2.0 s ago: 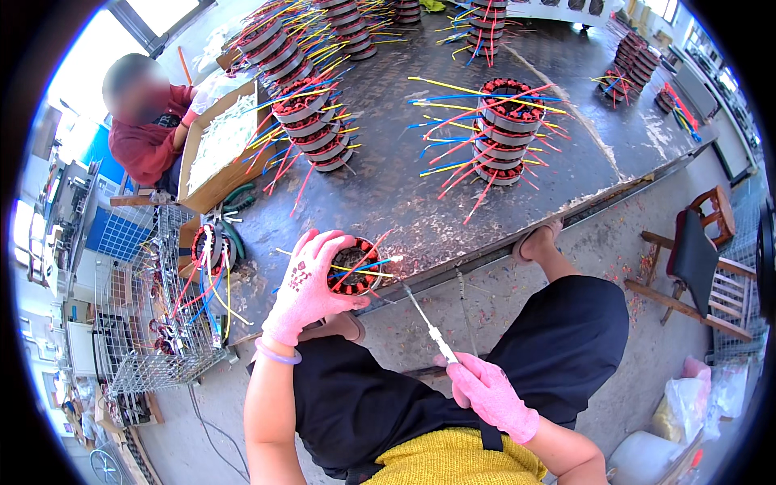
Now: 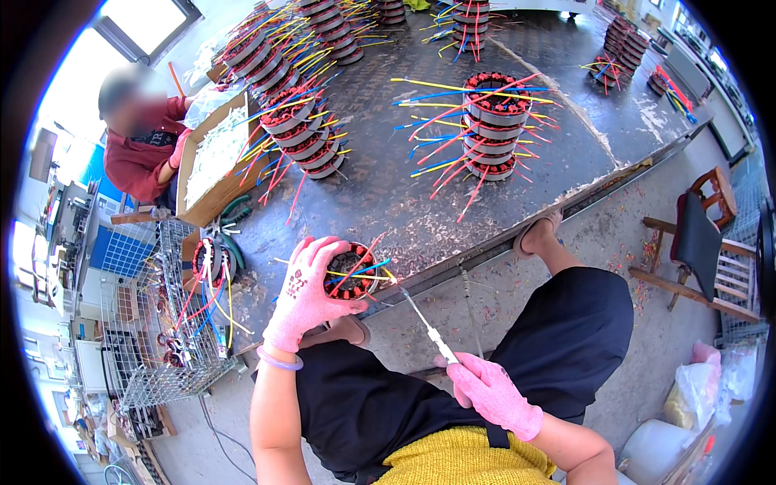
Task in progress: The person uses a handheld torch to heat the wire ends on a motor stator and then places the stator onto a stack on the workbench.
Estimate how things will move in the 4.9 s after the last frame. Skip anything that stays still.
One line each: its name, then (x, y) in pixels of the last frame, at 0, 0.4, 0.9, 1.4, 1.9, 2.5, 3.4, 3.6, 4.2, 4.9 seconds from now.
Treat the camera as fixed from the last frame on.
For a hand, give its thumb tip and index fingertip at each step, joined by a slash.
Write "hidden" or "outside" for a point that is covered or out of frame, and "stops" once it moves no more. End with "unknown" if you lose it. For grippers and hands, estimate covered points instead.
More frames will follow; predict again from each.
slim handheld gas torch: (435, 336) (446, 331) (483, 306) (450, 325) (444, 324) stops
left hand: (363, 305)/(347, 247) (357, 308)/(348, 247) (364, 310)/(347, 240) (353, 315)/(354, 249) (352, 310)/(351, 243) stops
right hand: (451, 367)/(440, 368) (462, 363)/(447, 358) (498, 338)/(480, 334) (467, 359)/(453, 353) (462, 357)/(446, 351) (460, 357)/(444, 350) stops

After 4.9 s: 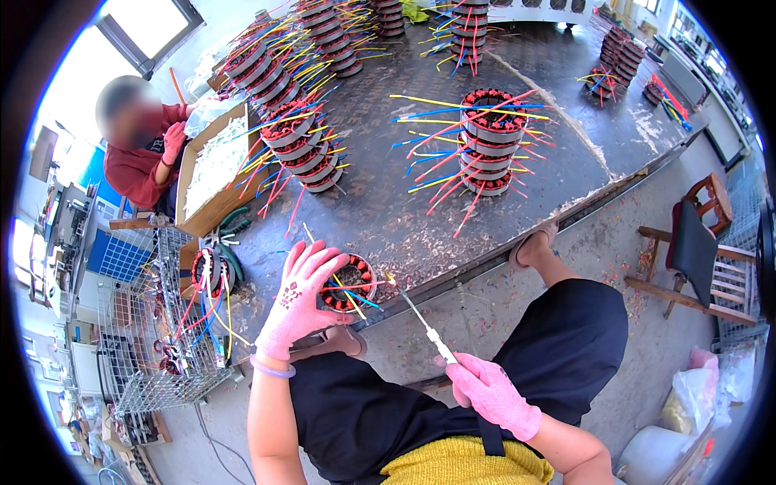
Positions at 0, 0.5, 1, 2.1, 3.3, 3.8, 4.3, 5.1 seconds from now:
slim handheld gas torch: (434, 337) (436, 336) (433, 336) (526, 313) (547, 292) (548, 297) (552, 296) (555, 296)
motor stator with colored wires: (347, 284) (347, 284) (346, 284) (348, 301) (277, 118) (278, 117) stops
left hand: (348, 318)/(348, 257) (349, 319)/(348, 257) (349, 319)/(347, 256) (365, 344)/(341, 266) (287, 142)/(272, 97) (282, 149)/(271, 102) (296, 150)/(275, 87) (294, 158)/(285, 84)
right hand: (451, 367)/(437, 365) (452, 367)/(438, 366) (449, 367)/(435, 365) (538, 349)/(516, 343) (559, 324)/(555, 354) (559, 329)/(554, 358) stops

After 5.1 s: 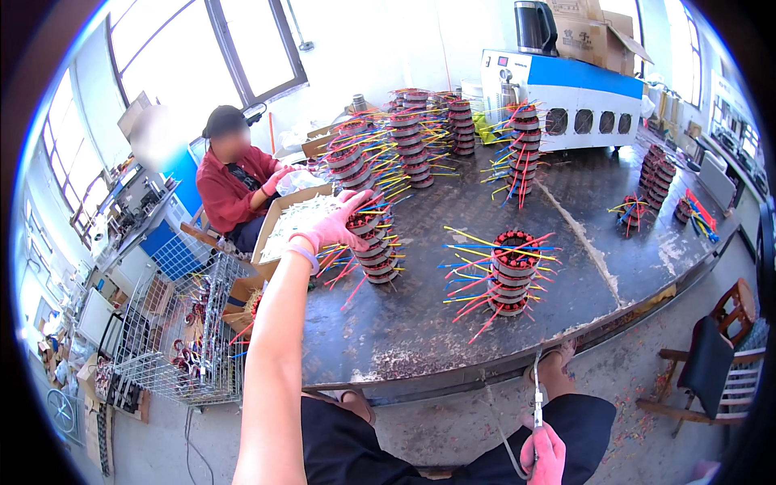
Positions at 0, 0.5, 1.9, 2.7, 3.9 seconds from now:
slim handheld gas torch: (538, 399) (533, 400) (552, 399) (479, 418) (429, 433)
motor stator with colored wires: (517, 253) (517, 253) (517, 253) (378, 342) (377, 347)
left hand: (365, 251)/(371, 189) (368, 252)/(370, 190) (496, 270)/(499, 204) (384, 374)/(387, 318) (372, 374)/(378, 325)
right hand: (541, 427)/(530, 449) (537, 425)/(526, 449) (550, 430)/(534, 421) (486, 447)/(471, 440) (436, 455)/(427, 452)

